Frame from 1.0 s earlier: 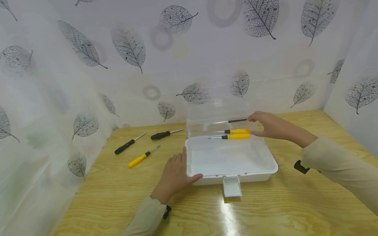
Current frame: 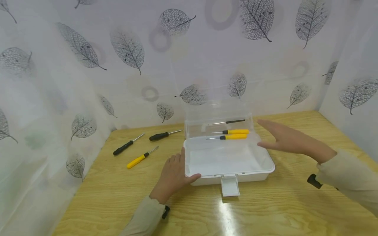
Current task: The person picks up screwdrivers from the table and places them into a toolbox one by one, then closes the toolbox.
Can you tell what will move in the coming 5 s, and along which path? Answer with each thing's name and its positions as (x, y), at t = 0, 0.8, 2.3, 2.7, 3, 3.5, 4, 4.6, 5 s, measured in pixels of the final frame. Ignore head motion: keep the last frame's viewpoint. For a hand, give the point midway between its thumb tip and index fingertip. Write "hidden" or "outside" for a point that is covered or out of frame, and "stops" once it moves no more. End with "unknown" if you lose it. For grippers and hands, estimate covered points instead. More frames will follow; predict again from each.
left hand: (192, 162) (192, 162) (192, 162) (192, 161) (192, 161) (192, 162) (190, 161) (168, 152) (160, 150)
right hand: (257, 133) (260, 147) (261, 156) stops

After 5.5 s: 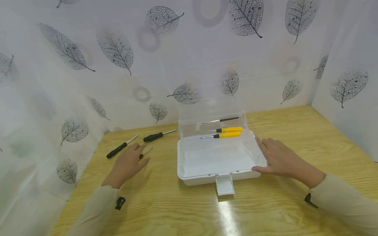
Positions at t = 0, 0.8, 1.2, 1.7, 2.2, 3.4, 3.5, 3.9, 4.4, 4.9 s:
left hand: (147, 152) (141, 154) (138, 155) (134, 157) (133, 159) (131, 164) (131, 165) (131, 166) stops

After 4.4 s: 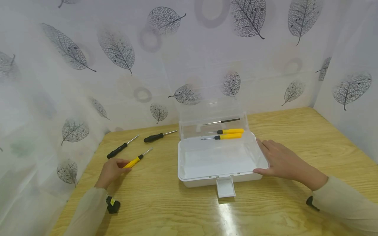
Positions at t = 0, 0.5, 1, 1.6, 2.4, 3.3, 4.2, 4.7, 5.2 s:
yellow-handled screwdriver: (137, 159) (137, 159) (137, 159) (137, 159) (136, 156) (139, 149) (150, 146) (157, 145) (161, 143)
left hand: (130, 168) (129, 168) (129, 167) (129, 165) (127, 161) (130, 154) (143, 152) (150, 150) (152, 149)

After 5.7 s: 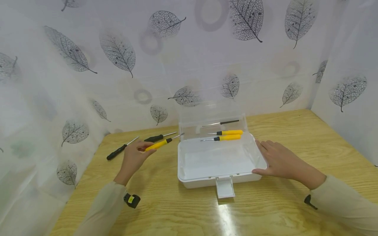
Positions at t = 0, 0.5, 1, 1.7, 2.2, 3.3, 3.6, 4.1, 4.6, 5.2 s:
yellow-handled screwdriver: (164, 142) (167, 140) (172, 138) (180, 134) (184, 132) (193, 132) (196, 132) (198, 131) stops
left hand: (154, 148) (158, 146) (163, 143) (170, 139) (175, 136) (184, 134) (187, 134) (189, 134) stops

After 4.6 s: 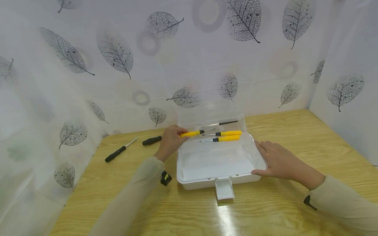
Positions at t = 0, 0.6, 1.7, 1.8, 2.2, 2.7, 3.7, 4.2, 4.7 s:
left hand: (189, 135) (190, 136) (190, 138) (190, 138) (189, 137) (186, 136) (169, 134) (163, 135) (161, 137)

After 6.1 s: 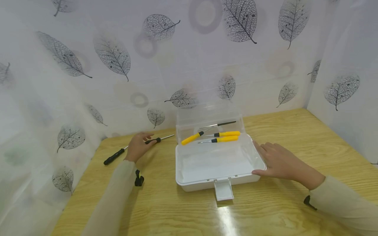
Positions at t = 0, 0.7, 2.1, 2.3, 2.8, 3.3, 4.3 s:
left hand: (154, 138) (155, 138) (148, 143) stops

